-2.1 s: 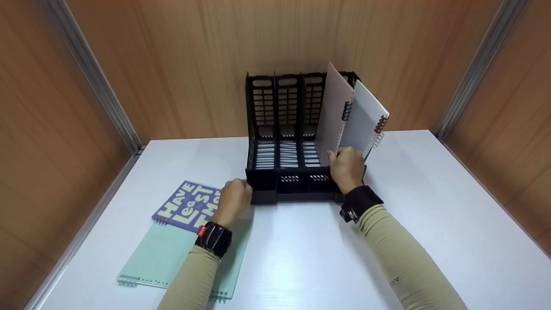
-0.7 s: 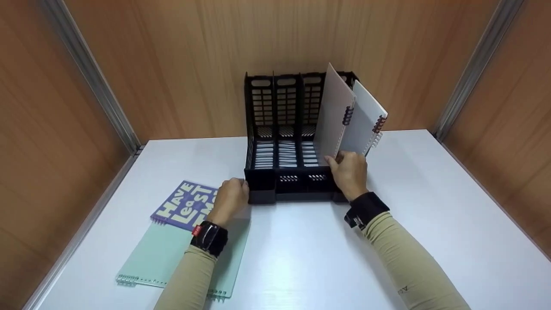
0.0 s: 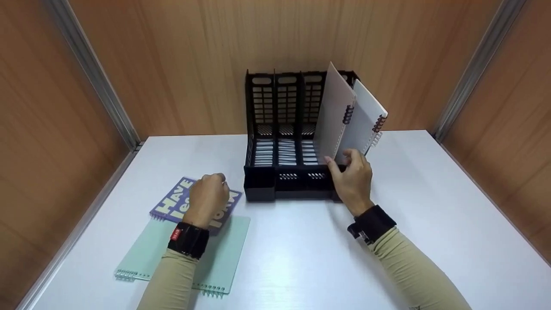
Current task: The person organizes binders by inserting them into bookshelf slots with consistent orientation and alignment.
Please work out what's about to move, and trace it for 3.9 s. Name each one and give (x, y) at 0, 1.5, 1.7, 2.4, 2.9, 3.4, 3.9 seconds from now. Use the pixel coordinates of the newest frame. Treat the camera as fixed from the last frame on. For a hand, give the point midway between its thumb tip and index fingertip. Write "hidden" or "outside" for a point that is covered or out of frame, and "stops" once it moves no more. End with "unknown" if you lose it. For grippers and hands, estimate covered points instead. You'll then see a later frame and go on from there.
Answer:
purple lettered notebook: (186, 203) (204, 208) (204, 208) (205, 205) (207, 195) (205, 187) (228, 151)
left hand: (222, 183) (188, 227) (189, 229) (189, 224) (186, 198) (197, 190) (239, 168)
right hand: (331, 157) (222, 225) (221, 228) (223, 222) (218, 209) (224, 206) (248, 189)

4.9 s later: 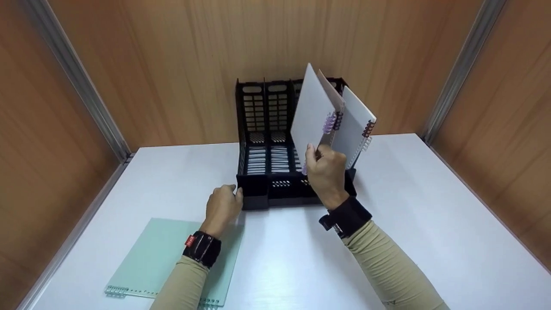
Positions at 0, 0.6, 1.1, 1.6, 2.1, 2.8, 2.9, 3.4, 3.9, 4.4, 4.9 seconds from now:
purple lettered notebook: (312, 119) (315, 118) (309, 124) (305, 129) (314, 136) (319, 141) stops
right hand: (307, 154) (307, 149) (303, 151) (303, 156) (307, 160) (314, 164) (314, 163) (317, 163) (313, 165) (290, 178) (267, 197)

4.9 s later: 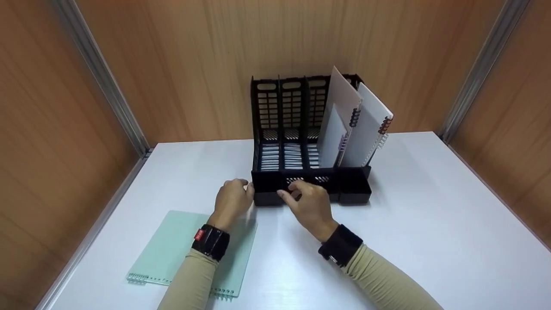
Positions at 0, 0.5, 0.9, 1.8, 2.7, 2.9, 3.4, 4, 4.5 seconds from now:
mint green spiral notebook: (188, 251) (188, 251) (188, 251) (202, 249) (202, 243) (201, 234) (208, 222) (217, 200) (250, 165)
left hand: (247, 184) (226, 203) (210, 222) (194, 274) (190, 264) (192, 254) (204, 237) (223, 209) (255, 174)
right hand: (280, 192) (251, 221) (234, 240) (215, 292) (230, 267) (233, 260) (233, 247) (248, 225) (266, 193)

